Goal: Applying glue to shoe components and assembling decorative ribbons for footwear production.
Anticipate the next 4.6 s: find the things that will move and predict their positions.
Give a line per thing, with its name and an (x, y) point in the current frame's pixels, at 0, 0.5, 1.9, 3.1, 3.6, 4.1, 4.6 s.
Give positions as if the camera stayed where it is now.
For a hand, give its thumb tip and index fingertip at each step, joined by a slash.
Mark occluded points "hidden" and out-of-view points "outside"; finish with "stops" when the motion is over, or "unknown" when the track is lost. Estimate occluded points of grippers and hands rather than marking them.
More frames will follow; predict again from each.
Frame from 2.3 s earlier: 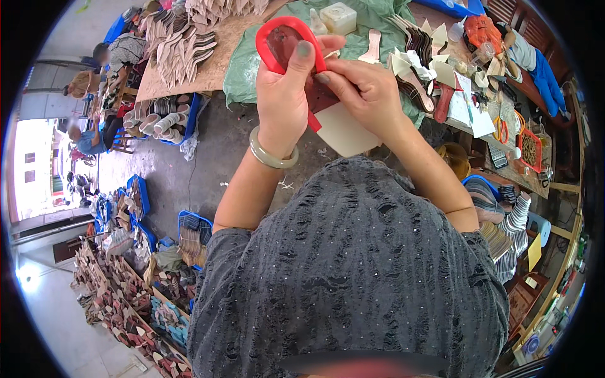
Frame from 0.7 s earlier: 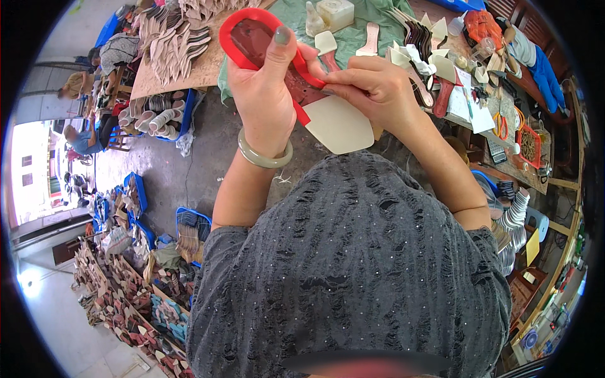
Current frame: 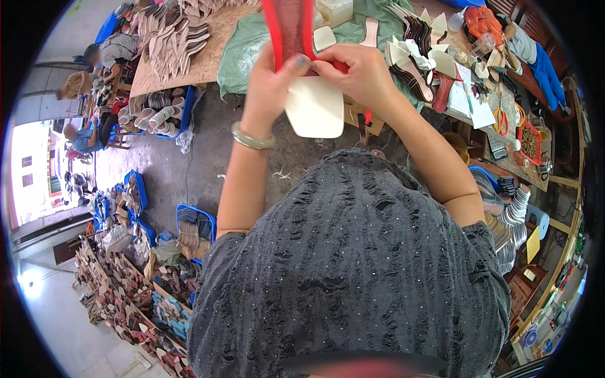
red-trimmed insole with cream toe: (298, 59) (293, 70) (273, 102) (339, 75) (299, 24) (378, 23) (404, 29)
red ribbon strip: (338, 67) (356, 92) (349, 94) (376, 97) (427, 66) (485, 51) (488, 55)
left hand: (295, 46)/(290, 36) (301, 64)/(308, 62) (298, 96)/(307, 57) (317, 78)/(333, 72) (305, 32)/(313, 32) (386, 32)/(386, 24) (414, 35)/(420, 41)
right hand: (315, 66)/(314, 59) (337, 68)/(330, 69) (322, 93)/(319, 90) (378, 94)/(372, 87) (470, 108)/(468, 110) (499, 98)/(499, 95) (493, 128)/(500, 122)

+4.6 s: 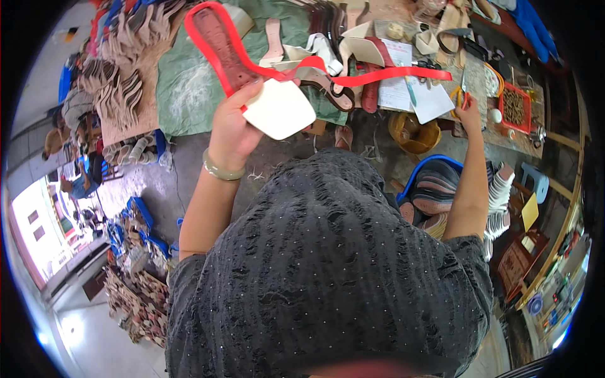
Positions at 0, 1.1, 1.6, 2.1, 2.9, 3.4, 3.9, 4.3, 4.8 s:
red-trimmed insole with cream toe: (246, 77) (312, 144) (271, 89) (252, 91) (283, 75) (300, 74) (287, 78) (303, 84) (317, 82)
red ribbon strip: (364, 78) (351, 72) (357, 79) (376, 88) stops
orange-handled scissors: (462, 93) (318, 113) (339, 137) (464, 115) (468, 108) stops
left hand: (258, 82)/(280, 74) (298, 119)/(289, 94) (285, 101)/(286, 80) (267, 96)/(277, 72) (296, 89)/(303, 74) (306, 94)/(315, 83) (244, 27)/(300, 48) (316, 42)/(322, 79) (309, 22)/(337, 64)
right hand: (458, 106)/(469, 96) (319, 142)/(330, 117) (324, 153)/(341, 125) (457, 109)/(467, 112) (331, 86)/(325, 89) (331, 101)/(328, 101) (304, 115)/(302, 106) (337, 41)/(325, 35) (346, 32)/(338, 22)

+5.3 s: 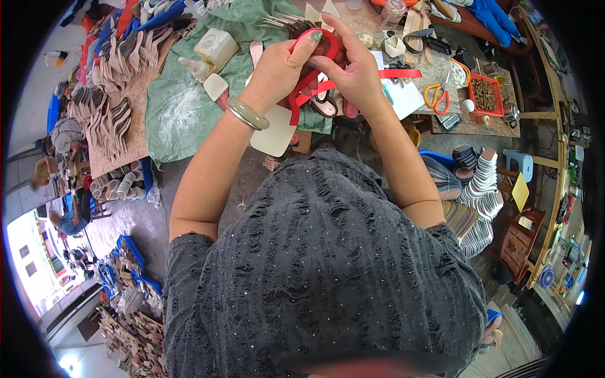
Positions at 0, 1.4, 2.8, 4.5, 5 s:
red-trimmed insole with cream toe: (299, 87) (339, 42) (432, 78) stops
red ribbon strip: (383, 74) (383, 74) (364, 73) (224, 130) (244, 129)
reddish-brown insole with square cream toe: (220, 94) (220, 94) (220, 94) (220, 94) (233, 100)
left hand: (314, 36)/(320, 60) (327, 72)/(337, 28) (305, 106)/(299, 102) (213, 124)/(214, 117) (227, 95)/(218, 95)
right hand: (313, 62)/(324, 21) (386, 42)/(366, 43) (371, 104)/(370, 95) (241, 140)/(241, 139) (255, 137)/(258, 134)

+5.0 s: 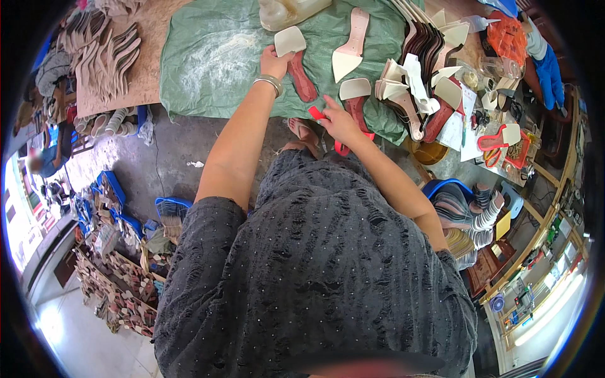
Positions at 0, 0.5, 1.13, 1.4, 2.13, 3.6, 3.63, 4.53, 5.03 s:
red ribbon strip: (320, 115) (318, 111) (325, 145) (398, 151) (411, 167) (376, 137) (375, 138) (362, 165) (357, 162)
reddish-brown insole with square cream toe: (295, 60) (292, 77) (249, 126) (299, 137) (351, 132) (356, 136) (356, 136) (320, 168) (317, 191)
reddish-brown insole with square cream toe: (355, 104) (355, 104) (355, 104) (355, 104) (355, 104) (372, 134) (372, 135) (340, 141) (341, 149)
left hand: (292, 53)/(276, 47) (285, 66)/(283, 58) (226, 100)/(242, 93) (276, 99)/(292, 86) (362, 115)/(358, 113) (365, 123)/(360, 116) (364, 124)/(359, 117) (321, 150)/(324, 142) (320, 174)/(325, 165)
right hand: (322, 121)/(323, 118) (319, 117)/(319, 110) (327, 152)/(323, 146) (398, 144)/(398, 128) (430, 190)/(428, 187) (382, 137)/(382, 131) (382, 138)/(382, 131) (361, 174)/(354, 170) (354, 189)/(349, 185)

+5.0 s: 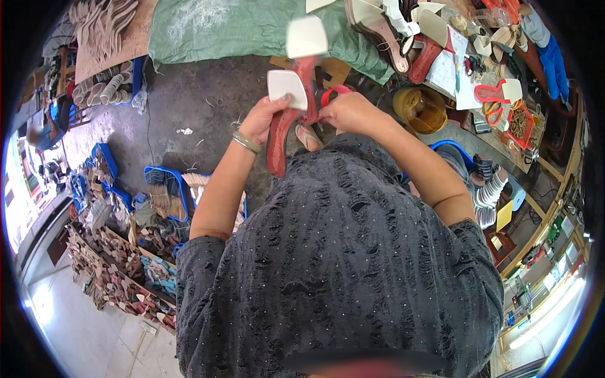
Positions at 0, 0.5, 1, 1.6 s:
red ribbon strip: (333, 94) (347, 106) (355, 118) (358, 106)
reddish-brown insole with square cream toe: (283, 117) (235, 98) (274, 40) (283, 53)
reddish-brown insole with square cream toe: (306, 64) (235, 44) (280, 5) (299, 20)
left hand: (286, 97)/(294, 91) (232, 76)/(239, 73) (269, 22)/(268, 23) (285, 36)/(288, 36)
right hand: (328, 120)/(323, 118) (354, 112)/(353, 107) (358, 128)/(361, 119) (358, 117)/(362, 110)

